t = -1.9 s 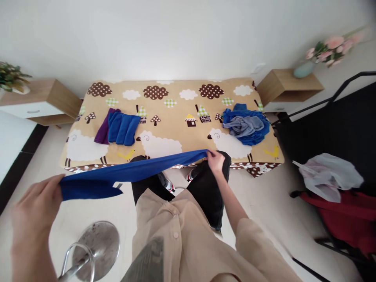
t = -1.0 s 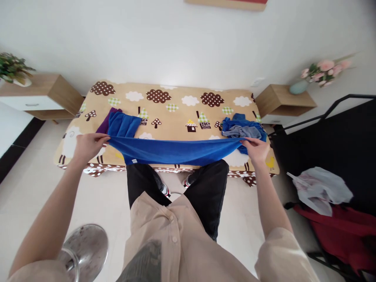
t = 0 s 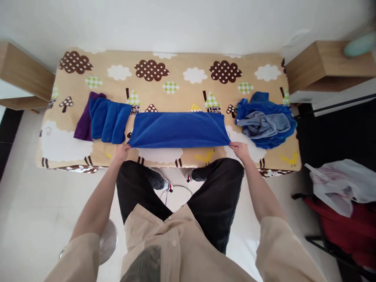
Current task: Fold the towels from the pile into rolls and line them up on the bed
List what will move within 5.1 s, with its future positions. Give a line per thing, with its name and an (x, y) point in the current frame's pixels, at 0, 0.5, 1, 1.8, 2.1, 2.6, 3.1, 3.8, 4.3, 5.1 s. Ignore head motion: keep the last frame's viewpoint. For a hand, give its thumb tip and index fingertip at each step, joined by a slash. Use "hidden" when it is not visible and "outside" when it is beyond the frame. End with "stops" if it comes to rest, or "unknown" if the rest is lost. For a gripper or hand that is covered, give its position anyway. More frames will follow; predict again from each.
blue towel: (179, 129) (181, 137) (180, 138) (179, 136) (180, 136) (183, 134) stops
left hand: (129, 147)/(132, 147) (132, 156)/(133, 157) (145, 159)/(143, 158) (146, 156)/(143, 156) (147, 157)/(143, 156) (151, 159)/(149, 159) (192, 143)/(194, 136) (145, 138)/(139, 131) (198, 142)/(200, 136) (159, 129)/(156, 121)
right hand: (230, 146)/(227, 147) (232, 158)/(229, 157) (226, 145)/(226, 143) (207, 138)/(211, 131) (222, 138)/(229, 134) (189, 151)/(191, 143) stops

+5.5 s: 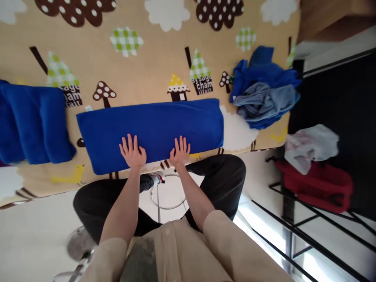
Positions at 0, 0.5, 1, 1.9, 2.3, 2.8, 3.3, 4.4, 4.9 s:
left hand: (143, 149)/(136, 137) (144, 150)/(137, 136) (144, 150)/(137, 136) (145, 150)/(137, 137) (145, 148)/(137, 137) (145, 149)/(137, 136) (146, 149)/(138, 137) (173, 163)/(173, 162) (171, 158)/(173, 160)
right hand: (174, 150)/(175, 139) (155, 128)/(152, 117) (200, 109)/(198, 99) (219, 92)/(218, 95) (190, 115)/(189, 105) (189, 124)/(190, 113) (218, 130)/(221, 122) (167, 108)/(166, 104) (165, 103)/(166, 103)

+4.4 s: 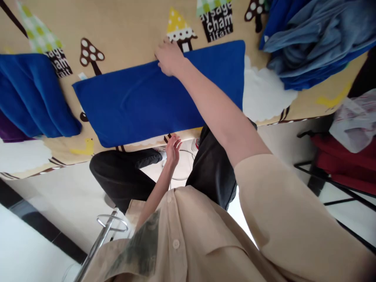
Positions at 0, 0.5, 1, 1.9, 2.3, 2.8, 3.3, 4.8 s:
blue towel: (164, 97) (162, 96) (163, 95) (132, 156) (133, 202) outside hidden (144, 233)
left hand: (175, 136)/(175, 135) (174, 131)/(175, 133) (173, 130)/(175, 135) (80, 194)/(88, 184) (37, 235)/(47, 211) unknown
right hand: (163, 66)/(162, 60) (161, 59)/(162, 57) unknown

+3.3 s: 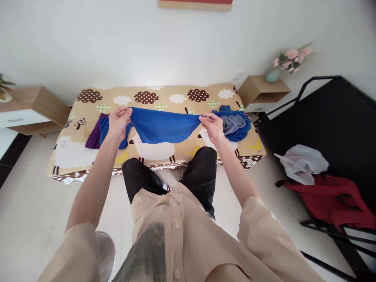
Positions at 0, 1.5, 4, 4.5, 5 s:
blue towel: (164, 125) (166, 150) (168, 141) stops
left hand: (133, 108)/(128, 110) (140, 137)/(138, 136) (156, 148)/(152, 147) (154, 129)/(153, 129) (151, 127)/(151, 128)
right hand: (198, 117)/(202, 115) (189, 133)/(193, 131) (183, 144)/(184, 143) (179, 126)/(179, 126) (176, 121)/(178, 123)

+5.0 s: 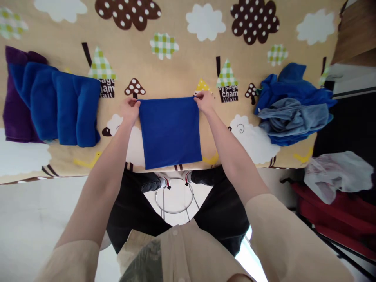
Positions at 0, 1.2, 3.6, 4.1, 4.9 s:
blue towel: (171, 132) (171, 120) (172, 153) (171, 151) (171, 145)
left hand: (139, 100)/(138, 100) (174, 123)/(171, 110) (145, 180)/(143, 176) (146, 181)/(146, 173) (145, 171)/(145, 167)
right hand: (191, 93)/(193, 97) (174, 120)/(174, 109) (199, 176)/(199, 175) (198, 177)/(195, 170) (197, 168)/(196, 165)

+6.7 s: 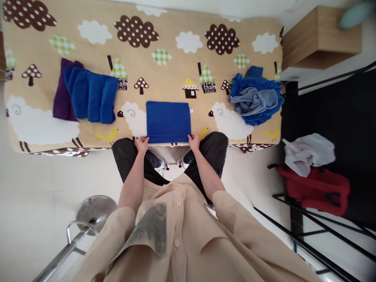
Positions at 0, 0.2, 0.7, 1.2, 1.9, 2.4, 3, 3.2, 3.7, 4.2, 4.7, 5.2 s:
left hand: (148, 138)/(146, 137) (148, 137)/(146, 136) (154, 145)/(155, 139) (150, 142)/(153, 134) (147, 145)/(150, 138) (149, 138)/(148, 138) (147, 137)/(147, 138) stops
right hand: (188, 135)/(189, 135) (189, 134)/(190, 135) (181, 141)/(179, 137) (185, 141)/(181, 134) (188, 142)/(185, 136) (189, 135)/(190, 135) (190, 135)/(190, 136) (190, 135)/(190, 136) (189, 132)/(191, 134) (189, 133)/(191, 136) (189, 141)/(188, 138) (186, 143)/(186, 135)

